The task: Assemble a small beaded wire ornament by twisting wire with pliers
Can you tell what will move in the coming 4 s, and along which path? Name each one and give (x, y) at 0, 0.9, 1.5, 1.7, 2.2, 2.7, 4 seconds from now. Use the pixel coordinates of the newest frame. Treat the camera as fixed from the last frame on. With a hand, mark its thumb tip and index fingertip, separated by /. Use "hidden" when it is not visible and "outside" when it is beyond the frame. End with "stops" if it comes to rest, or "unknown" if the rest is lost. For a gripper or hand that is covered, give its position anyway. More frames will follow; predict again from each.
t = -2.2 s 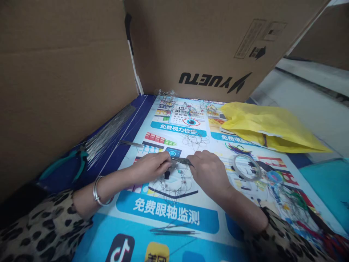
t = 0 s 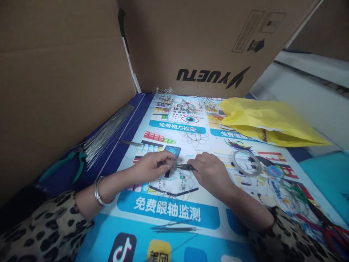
left hand: (169, 167)/(176, 162) (171, 164)/(174, 165) (168, 163)/(173, 165) (168, 163)/(173, 165) (167, 161)/(171, 163) stops
right hand: (194, 166)/(190, 167) (192, 166)/(189, 167) (191, 166)/(189, 168) (191, 166)/(190, 169) (192, 168)/(191, 172) (193, 171)/(191, 172) (198, 168)/(195, 171)

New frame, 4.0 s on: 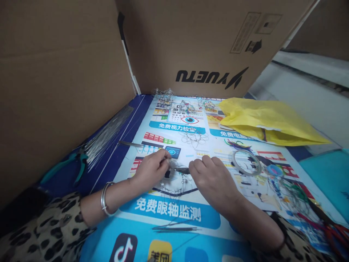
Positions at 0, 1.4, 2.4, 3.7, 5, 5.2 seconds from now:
needle-nose pliers: (186, 171) (187, 169) (192, 167) (188, 167) (187, 165) (186, 164)
left hand: (166, 161)/(170, 162) (167, 162)/(174, 161) (169, 166)/(172, 168) (172, 171)/(168, 177) (171, 169)/(171, 173) (168, 168)/(171, 171)
right hand: (197, 168)/(195, 171) (195, 167)/(194, 171) (199, 168)/(198, 170) (199, 167)/(196, 169) (197, 163)/(194, 164) (196, 162)/(193, 162)

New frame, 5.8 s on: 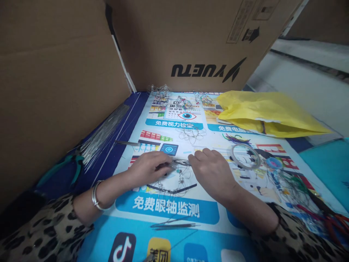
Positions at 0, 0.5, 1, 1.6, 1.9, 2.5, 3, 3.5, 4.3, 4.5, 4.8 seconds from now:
left hand: (169, 167)/(172, 165) (168, 160)/(167, 165) (168, 160)/(167, 164) (169, 162)/(170, 165) (167, 161)/(169, 164) (166, 163)/(169, 166) (166, 164)/(168, 167) (166, 167)/(168, 170) (168, 167)/(168, 170) stops
right hand: (196, 161)/(194, 164) (194, 161)/(192, 161) (192, 165)/(190, 164) (190, 165)/(189, 167) (191, 164)/(189, 167) (191, 164)/(189, 166) (191, 162)/(190, 165) (189, 158)/(191, 162) (188, 161)/(189, 164) stops

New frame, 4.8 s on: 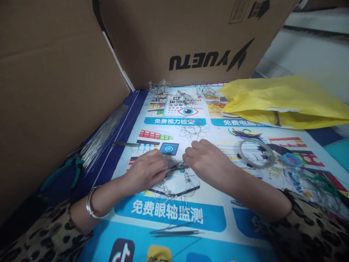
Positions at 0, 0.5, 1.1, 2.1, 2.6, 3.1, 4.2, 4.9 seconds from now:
needle-nose pliers: (182, 165) (182, 165) (182, 166) (183, 164) (183, 168) (192, 160) (188, 172) (184, 171)
right hand: (190, 161)/(191, 164) (191, 162)/(192, 166) (191, 161)/(192, 165) (194, 160)/(194, 165) (192, 162)/(193, 167) (204, 156)/(203, 161) (203, 170)/(204, 177) (198, 169)/(197, 176)

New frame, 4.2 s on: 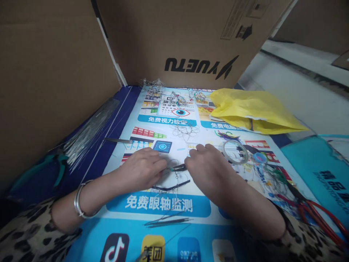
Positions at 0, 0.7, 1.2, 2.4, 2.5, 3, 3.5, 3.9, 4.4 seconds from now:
needle-nose pliers: (182, 167) (177, 167) (176, 168) (175, 169) (176, 170) (175, 172) (178, 171) (183, 168) (178, 170)
beaded wire ornament: (170, 180) (165, 182) (165, 182) (165, 186) (165, 186) (166, 186) (166, 184) stops
left hand: (162, 167)/(159, 170) (157, 166)/(156, 169) (155, 167)/(153, 171) (162, 181)/(155, 186) (163, 182)/(158, 186) (158, 182)/(155, 188) (159, 178)/(155, 182) (160, 171)/(156, 176) (160, 170)/(162, 173)
right hand: (195, 166)/(195, 171) (190, 165)/(189, 171) (189, 167)/(187, 171) (188, 169)/(187, 173) (189, 170)/(188, 174) (189, 172)/(188, 177) (191, 169)/(190, 174) (192, 166)/(190, 167) (189, 168)/(189, 172)

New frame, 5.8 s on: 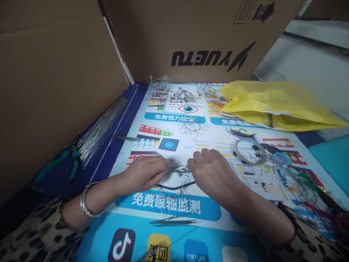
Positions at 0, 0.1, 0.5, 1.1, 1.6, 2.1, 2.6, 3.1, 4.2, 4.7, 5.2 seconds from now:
needle-nose pliers: (184, 170) (184, 170) (183, 169) (183, 170) (184, 170) (207, 157) (211, 156) (209, 158) (219, 166) (220, 166) (190, 148)
beaded wire ornament: (172, 182) (172, 182) (172, 182) (173, 183) (174, 184) (175, 172) (174, 166) (174, 165) (175, 166) (176, 165) (174, 163)
left hand: (164, 171)/(165, 175) (164, 171)/(165, 175) (164, 173)/(167, 177) (164, 174)/(166, 178) (164, 175)/(165, 179) (162, 167)/(163, 173) (160, 154)/(161, 155) (162, 155)/(167, 151) (164, 155)/(169, 152) (164, 156)/(169, 152) (166, 155)/(168, 156)
right hand: (197, 167)/(196, 170) (196, 167)/(195, 170) (199, 168)/(197, 172) (199, 168)/(197, 173) (199, 169)/(197, 173) (212, 155)/(212, 156) (221, 156)/(223, 158) (224, 155)/(222, 161) (236, 167)/(234, 170) (238, 169)/(237, 175) (200, 150)/(201, 153)

